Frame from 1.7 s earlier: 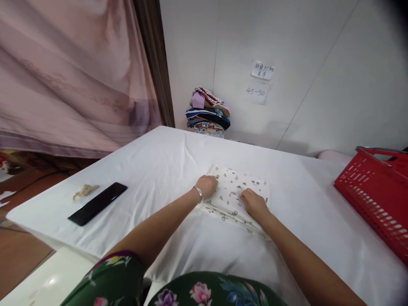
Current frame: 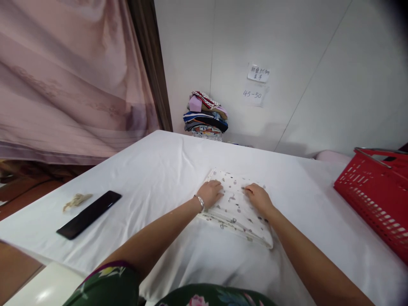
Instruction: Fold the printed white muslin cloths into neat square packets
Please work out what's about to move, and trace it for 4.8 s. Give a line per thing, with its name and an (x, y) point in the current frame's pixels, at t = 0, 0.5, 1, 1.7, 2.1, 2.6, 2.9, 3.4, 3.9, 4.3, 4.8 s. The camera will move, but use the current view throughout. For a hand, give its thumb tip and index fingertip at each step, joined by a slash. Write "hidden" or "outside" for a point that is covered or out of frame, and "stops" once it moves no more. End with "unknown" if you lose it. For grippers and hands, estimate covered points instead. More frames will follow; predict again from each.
left hand: (222, 195)/(222, 191) (230, 210)/(229, 196) (208, 192)/(206, 191) (203, 189)/(202, 191) (202, 188)/(202, 191) (201, 188)/(202, 192) (201, 188)/(202, 191) (199, 189)/(202, 189) (201, 188)/(202, 190) (198, 188)/(199, 191) (194, 212)/(201, 205)
right hand: (246, 190)/(243, 193) (246, 188)/(244, 191) (234, 204)/(232, 194) (224, 202)/(225, 188) (220, 185)/(218, 178) (215, 175)/(212, 176) (214, 172)/(213, 174) (211, 177)/(211, 170) (208, 189)/(210, 179) (208, 195)/(209, 185) (226, 224)/(218, 214)

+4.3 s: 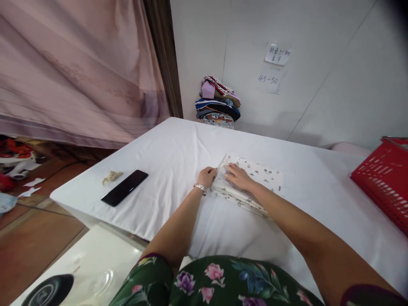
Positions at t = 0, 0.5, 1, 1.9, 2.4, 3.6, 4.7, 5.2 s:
left hand: (216, 170)/(216, 173) (213, 189)/(220, 184) (210, 186)/(219, 183) (229, 195)/(233, 193) stops
right hand: (225, 176)/(225, 168) (245, 201)/(237, 192) (247, 201)/(237, 192) (263, 210)/(253, 200) (261, 198)/(256, 199) (279, 195)/(279, 198) (283, 186)/(279, 189) (286, 185)/(281, 185)

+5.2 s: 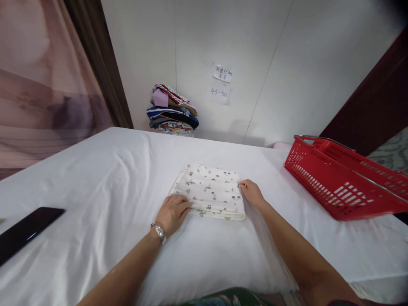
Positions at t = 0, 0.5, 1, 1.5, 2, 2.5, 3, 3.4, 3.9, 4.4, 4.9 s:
left hand: (188, 207)/(192, 205) (189, 207)/(192, 205) (189, 208)/(192, 206) (189, 210)/(193, 209) (175, 199)/(175, 196) (174, 197)/(172, 201) (170, 201)/(170, 202) (170, 201)/(171, 200) (170, 202)/(171, 201) (170, 201)/(171, 199) (171, 201)/(171, 192)
right hand: (243, 185)/(239, 187) (241, 196)/(239, 198) (240, 189)/(236, 188) (223, 192)/(223, 182) (197, 178)/(192, 177) (189, 171)/(187, 174) (189, 172)/(185, 168) (190, 168)/(188, 166) (187, 167)/(186, 167) (187, 167)/(187, 166) (188, 170)/(191, 169)

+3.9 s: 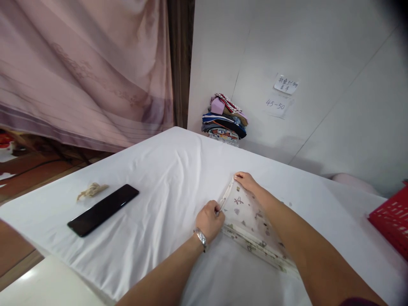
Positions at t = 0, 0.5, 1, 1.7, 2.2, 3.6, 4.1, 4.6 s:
printed white muslin cloth: (253, 218) (253, 219) (259, 221) (267, 189) (246, 190) (242, 196) stops
left hand: (218, 214)/(219, 213) (218, 212)/(220, 211) (219, 213)/(219, 202) (236, 165)/(236, 162) (220, 210)/(232, 203) (219, 207)/(211, 206) stops
right hand: (235, 178)/(233, 177) (234, 178)/(233, 176) (238, 183)/(239, 182) (288, 152)/(285, 146) (276, 213)/(269, 205) (274, 218)/(272, 218) (264, 213)/(268, 216) (266, 215)/(271, 220)

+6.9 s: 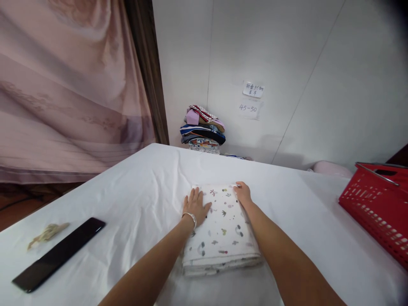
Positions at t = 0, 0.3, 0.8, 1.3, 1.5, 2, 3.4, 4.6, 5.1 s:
printed white muslin cloth: (219, 224) (219, 224) (219, 224) (219, 225) (218, 222) (221, 226) (213, 227) (216, 231) (219, 226)
right hand: (235, 187)/(236, 183) (234, 186)/(237, 184) (234, 192)/(240, 187) (240, 213)/(246, 202) (241, 218)/(245, 206) (243, 221)/(245, 211) (192, 209)/(196, 198) (198, 281)/(193, 247) (230, 269)/(207, 253)

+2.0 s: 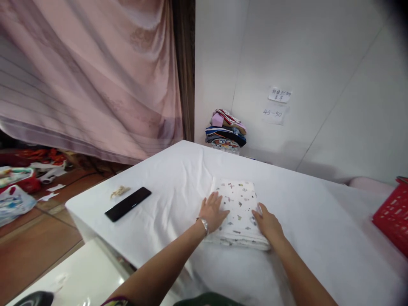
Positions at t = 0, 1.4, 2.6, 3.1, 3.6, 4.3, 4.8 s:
left hand: (229, 214)/(222, 199) (221, 231)/(213, 210) (206, 194)/(207, 185) (213, 182)/(218, 178) (195, 204)/(200, 198) (197, 213)/(204, 205) (211, 212)/(217, 202)
right hand: (255, 212)/(259, 206) (212, 194)/(216, 187) (214, 246)/(211, 221) (240, 246)/(223, 227) (268, 236)/(255, 225) (260, 250)/(250, 239) (238, 245)/(234, 225)

